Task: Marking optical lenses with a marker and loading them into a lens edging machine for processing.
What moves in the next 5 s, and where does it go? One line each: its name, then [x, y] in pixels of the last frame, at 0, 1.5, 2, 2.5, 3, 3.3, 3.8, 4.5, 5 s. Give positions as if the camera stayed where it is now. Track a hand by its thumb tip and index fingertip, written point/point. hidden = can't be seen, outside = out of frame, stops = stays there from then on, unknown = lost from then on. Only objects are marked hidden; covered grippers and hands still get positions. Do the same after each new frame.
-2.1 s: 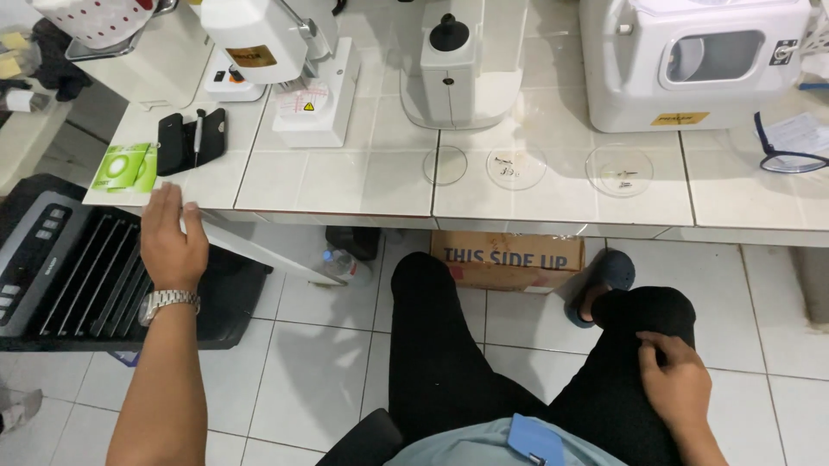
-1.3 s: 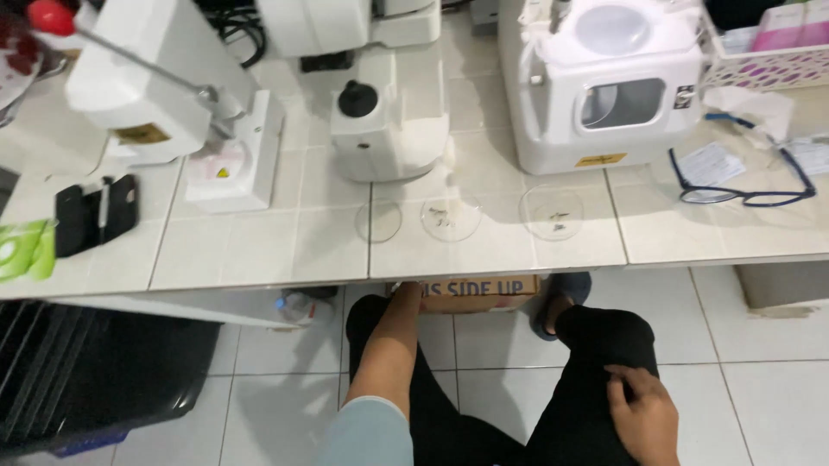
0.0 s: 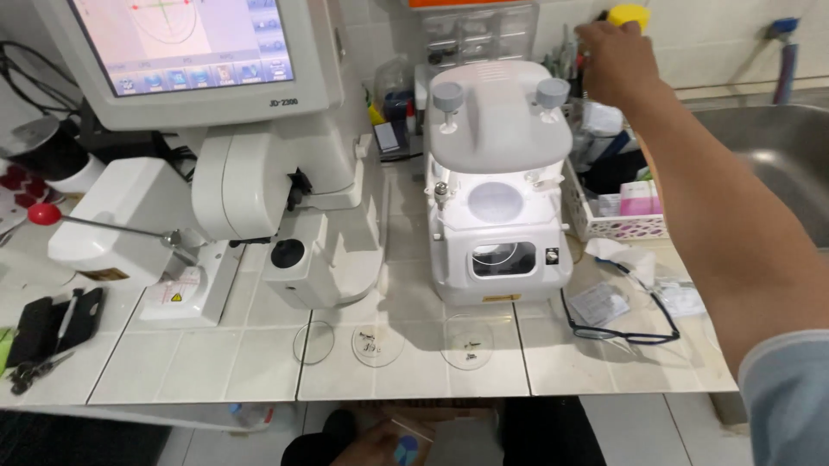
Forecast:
orange paper lens envelope: [409, 444] [537, 460] outside outside outside outside [645, 451] [737, 421] [750, 426]
grey permanent marker: hidden hidden outside [780, 465] [767, 445] outside outside outside outside
left hand: [397, 433]/[410, 424] [516, 454]/[530, 452] outside outside outside outside [631, 455]/[645, 463] [719, 451]/[743, 453] [731, 453]/outside

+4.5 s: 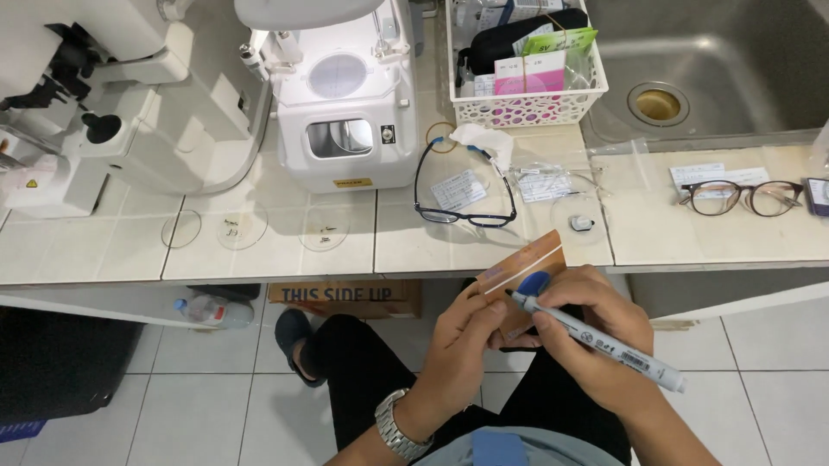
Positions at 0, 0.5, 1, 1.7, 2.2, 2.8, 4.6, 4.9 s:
orange paper lens envelope: [523, 278] [529, 282] [531, 284] [494, 353] outside [363, 461] hidden hidden
grey permanent marker: [598, 342] [620, 344] [636, 335] [538, 314] [457, 391] [507, 408] outside outside
left hand: [498, 303]/[524, 306] [505, 303]/[530, 320] [505, 303]/[532, 314] [473, 362]/[470, 366] [415, 445]/[418, 464] [338, 448]/[363, 439] unknown
right hand: [539, 311]/[542, 303] [557, 304]/[561, 303] [576, 298]/[582, 293] [505, 333]/[499, 318] [431, 412]/[416, 397] [505, 401]/[492, 403] outside outside

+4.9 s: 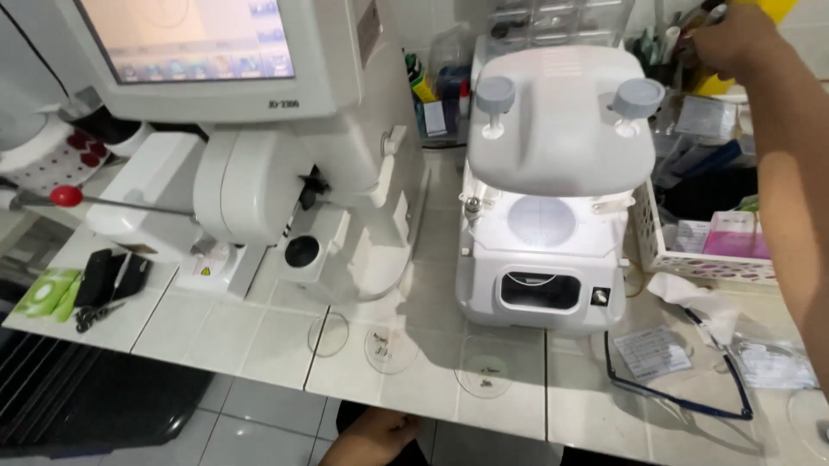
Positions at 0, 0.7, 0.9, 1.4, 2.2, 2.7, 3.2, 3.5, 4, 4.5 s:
small clear lens with black marks: [487, 377] [487, 377] [487, 377] [487, 377] [490, 372] [549, 215] [547, 224] stops
left hand: [417, 422]/[419, 408] [448, 414]/[426, 347] [458, 420]/[436, 351] [482, 394]/[468, 349] [465, 362]/[476, 356] [457, 269]/[467, 243] [502, 253]/[523, 225] stops
right hand: [701, 35]/[727, 29] [541, 431]/[534, 368] [472, 422]/[509, 354] [506, 405]/[557, 368] [502, 368]/[507, 349] [576, 213]/[571, 195] [589, 249]/[574, 226] [591, 249]/[576, 222] [594, 249]/[578, 222] [598, 250]/[584, 219]

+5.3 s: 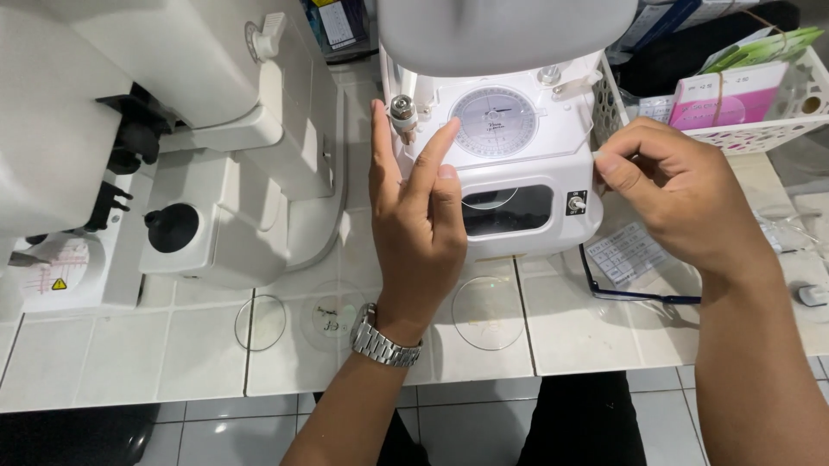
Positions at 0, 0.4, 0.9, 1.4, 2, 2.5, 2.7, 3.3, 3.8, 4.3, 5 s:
small clear lens with black marks: [494, 119] [493, 119] [493, 116] [492, 116] [492, 115] [489, 118] [482, 124] [510, 253] [528, 338] [536, 332] [518, 341]
large round lens with yellow marks: [488, 312] [488, 312] [488, 312] [488, 312] [488, 312] [488, 312] [488, 312] [488, 312] [488, 312] [525, 325] [521, 320]
left hand: [434, 177]/[455, 127] [437, 175]/[456, 128] [437, 176]/[456, 128] [440, 175]/[456, 129] [439, 175]/[455, 129] [438, 187]/[446, 134] [435, 270]/[402, 219] [522, 367]/[451, 310] [494, 375]/[435, 311] [558, 381]/[522, 309] [476, 388]/[473, 314]
right hand: [601, 159]/[599, 182] [599, 167]/[595, 158] [601, 161]/[595, 164] [604, 161]/[595, 158] [601, 159]/[597, 154] [611, 156]/[603, 129] [500, 225]/[496, 134] [543, 266]/[526, 267] [508, 351]/[512, 300] [521, 365]/[548, 295] [502, 379]/[535, 305]

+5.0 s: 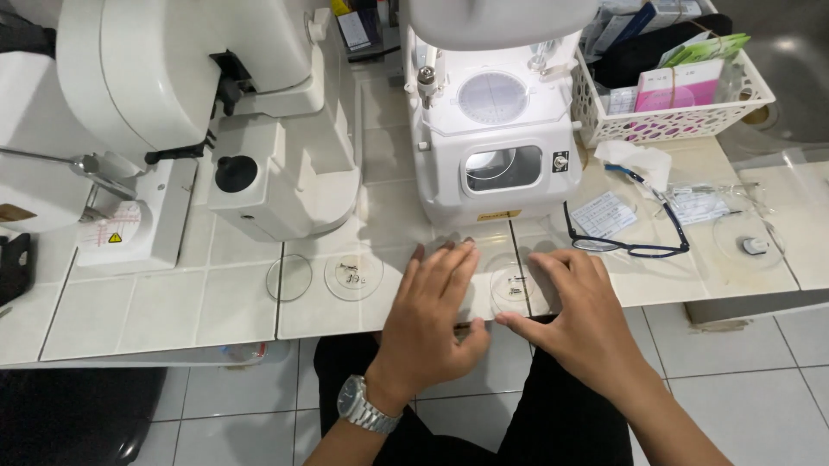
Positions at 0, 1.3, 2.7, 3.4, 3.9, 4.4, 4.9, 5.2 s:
large round lens with yellow marks: [516, 280] [510, 283] [511, 282] [517, 110] [494, 104] stops
left hand: [480, 319]/[477, 254] [467, 300]/[464, 251] [469, 299]/[465, 253] [461, 219]/[445, 162] [452, 143]/[461, 106] [453, 142]/[457, 98] stops
right hand: [501, 321]/[528, 259] [498, 316]/[520, 247] [501, 313]/[523, 253] [489, 143]/[530, 79] [557, 113]/[543, 96] [553, 119]/[538, 92] stops

